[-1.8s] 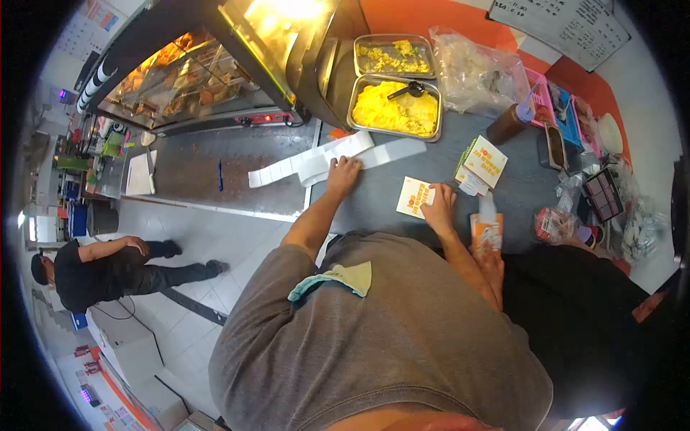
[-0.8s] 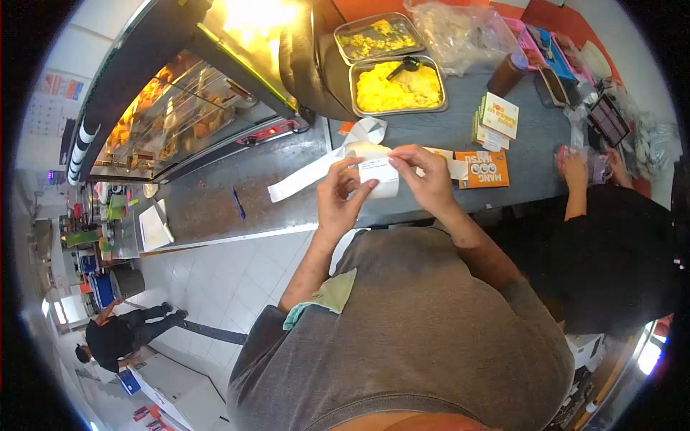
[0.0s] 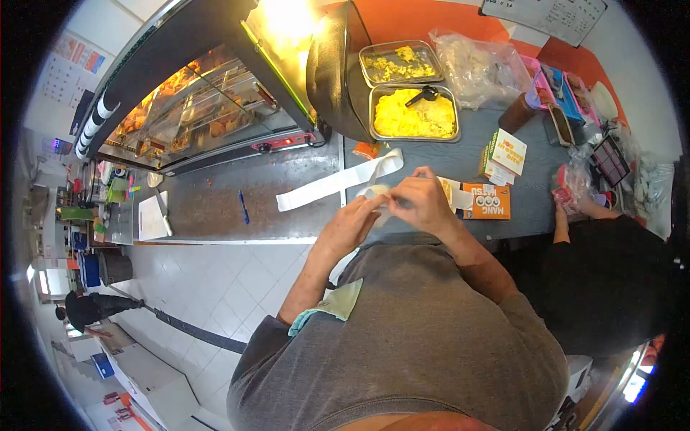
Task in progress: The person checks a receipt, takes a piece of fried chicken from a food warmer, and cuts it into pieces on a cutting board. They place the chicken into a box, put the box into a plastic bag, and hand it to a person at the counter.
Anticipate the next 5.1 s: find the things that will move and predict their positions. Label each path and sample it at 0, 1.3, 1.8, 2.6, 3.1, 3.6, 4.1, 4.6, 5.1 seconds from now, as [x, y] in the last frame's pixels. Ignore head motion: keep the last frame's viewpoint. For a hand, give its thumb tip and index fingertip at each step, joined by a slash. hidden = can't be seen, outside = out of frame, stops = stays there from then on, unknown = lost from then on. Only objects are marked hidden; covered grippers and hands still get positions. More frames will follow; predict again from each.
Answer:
white takeaway box with yellow lettering: [448, 193] [448, 193] [448, 193] [447, 197] [438, 201] [433, 198] [470, 215] [525, 230] [480, 207]
small white label sticker: [379, 205] [409, 163] [440, 177] [475, 239] [451, 208] [443, 208] hidden hidden hidden
sliding glass food warmer door: [216, 108] [186, 120] [137, 142] [201, 107] stops
left hand: [377, 217]/[382, 197] [209, 107]/[202, 116] [160, 135]/[162, 137] [426, 213]/[452, 181] [438, 221]/[425, 173] [438, 227]/[422, 169] [460, 240]/[481, 192] [495, 233]/[500, 211] [475, 208]/[467, 189]
right hand: [392, 199]/[392, 192] [415, 173]/[412, 161] [436, 186]/[442, 181] [474, 243]/[472, 246] [453, 204]/[457, 222] [446, 215]/[455, 225] [485, 220]/[491, 205] [538, 236]/[540, 231] [490, 206]/[499, 202]

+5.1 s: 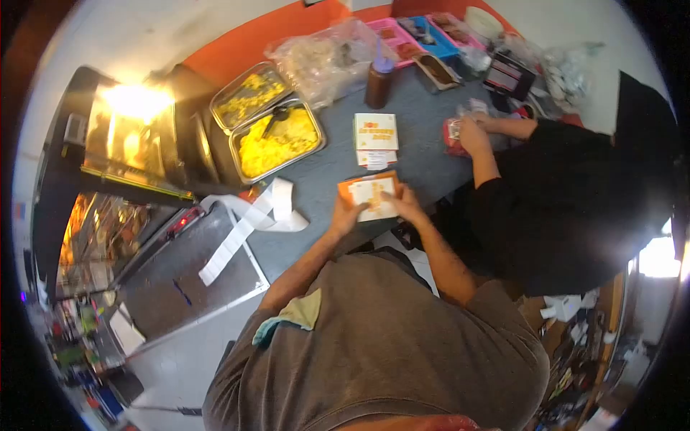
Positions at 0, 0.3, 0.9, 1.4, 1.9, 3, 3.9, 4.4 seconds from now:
white takeaway box with yellow lettering: [374, 198] [317, 222] [320, 225] hidden hidden hidden hidden hidden
orange takeaway box: [367, 183] [329, 214] [324, 219] [329, 235] stops
clear plastic carrier bag: hidden hidden hidden hidden hidden [549, 129] [565, 136] [561, 136]
left hand: [365, 204]/[352, 188] [314, 220]/[314, 183] [348, 235]/[338, 206] [493, 355]/[502, 354] [620, 257]/[619, 251] [545, 129]/[542, 119] [566, 129]/[564, 126] [558, 133]/[554, 134]
right hand: [377, 197]/[390, 184] [331, 234]/[335, 238] [402, 311]/[402, 312] [459, 347]/[452, 342] [608, 315]/[611, 316] [616, 272]/[618, 270] [622, 289]/[626, 284] [625, 283]/[627, 282]

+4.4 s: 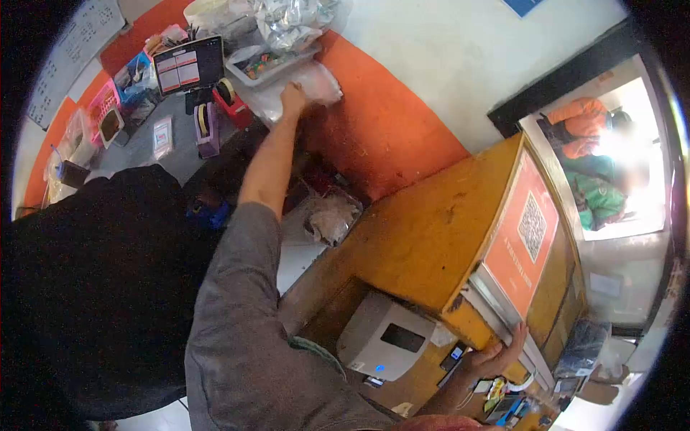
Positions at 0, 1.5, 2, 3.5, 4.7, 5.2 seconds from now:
clear plastic carrier bag: [310, 86] [344, 18] [280, 430] [80, 383] hidden hidden
left hand: [298, 85]/[294, 90] [340, 27]/[336, 30] [259, 429]/[253, 422] [81, 382]/[82, 386] unknown
right hand: [502, 345]/[520, 328] [502, 345]/[520, 329] [364, 420]/[400, 422] [76, 382]/[76, 378] [46, 323]/[46, 323] unknown

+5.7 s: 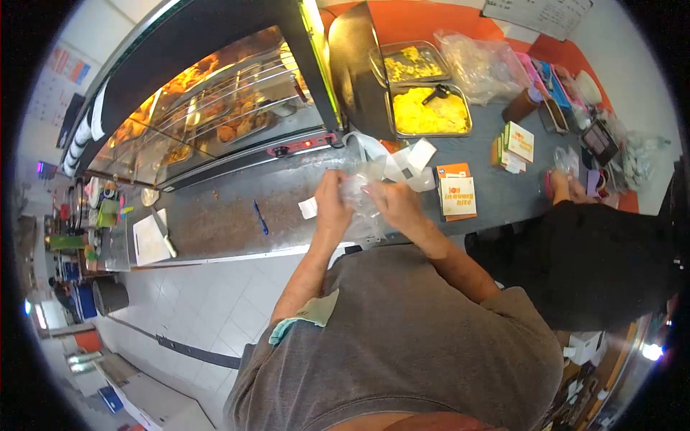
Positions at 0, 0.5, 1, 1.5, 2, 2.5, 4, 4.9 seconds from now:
clear plastic carrier bag: [361, 203] [415, 253] [480, 342] [506, 418] [570, 402] [590, 396] [565, 400] [489, 391]
left hand: [352, 191]/[348, 173] [395, 261]/[398, 250] [466, 317]/[466, 316] [509, 397]/[514, 394] [575, 374]/[576, 374] [597, 391]/[597, 387] [566, 396]/[564, 392] [470, 400]/[468, 391]
right hand: [371, 194]/[375, 190] [440, 230]/[440, 230] [491, 361]/[495, 360] outside [570, 419]/[571, 419] unknown

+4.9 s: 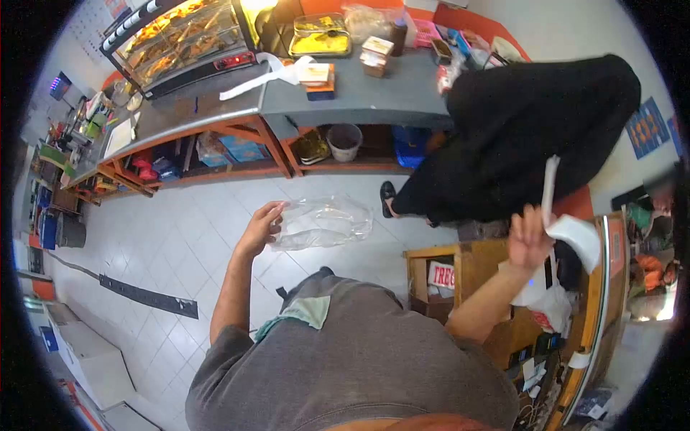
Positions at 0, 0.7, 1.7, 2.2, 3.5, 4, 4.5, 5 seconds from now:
white takeaway box with yellow lettering: [315, 74] [315, 74] [321, 82] [351, 69] [289, 66] [289, 66] [278, 52] [280, 39]
orange takeaway box: [320, 88] [320, 88] [323, 72] [334, 71] [286, 71] [288, 73] [276, 59] [290, 40]
clear plastic carrier bag: [321, 223] [272, 79] [288, 76] [297, 57] [288, 73] [286, 70] [269, 51] [275, 37]
paper receipt with QR code: [563, 215] [353, 81] [343, 77] stops
left hand: [282, 206]/[289, 206] [239, 58]/[244, 60] [302, 79]/[300, 87] [306, 59]/[308, 51] [275, 89]/[276, 92] [271, 85]/[274, 90] [244, 54]/[236, 55] [244, 47]/[245, 40]
right hand: [558, 226]/[548, 219] [353, 78]/[357, 80] [324, 74]/[328, 83] [353, 65]/[348, 70] [289, 62]/[298, 60] [297, 53]/[305, 48] [286, 41]/[289, 38] [307, 24]/[310, 23]

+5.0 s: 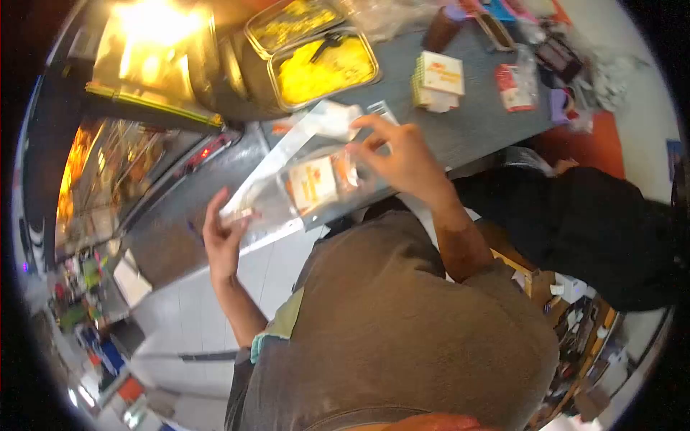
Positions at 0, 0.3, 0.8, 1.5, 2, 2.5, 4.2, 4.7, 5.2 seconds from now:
white takeaway box with yellow lettering: [313, 183] [321, 177] [322, 176] [304, 165] [285, 192] [304, 192] [203, 83] [325, 189] [327, 177]
orange takeaway box: [334, 177] [348, 169] [345, 166] [323, 154] [305, 180] [325, 185] [250, 85] [323, 169] [319, 157]
clear plastic carrier bag: [304, 192] [316, 184] [310, 170] [280, 184] [278, 204] [307, 192] [204, 80] [326, 188] [323, 178]
left hand: [247, 223]/[227, 193] [249, 214]/[239, 182] [255, 176]/[245, 175] [245, 220]/[222, 198] [233, 217]/[226, 204] [283, 223]/[252, 184] [181, 61]/[192, 53] [306, 185]/[299, 183] [319, 196]/[320, 193]
right hand: [365, 141]/[364, 127] [577, 52]/[569, 56] [534, 29]/[536, 33] [274, 211]/[269, 214] [279, 218]/[274, 208] [366, 181]/[356, 151] [522, 18]/[522, 19] [514, 42]/[514, 40] outside

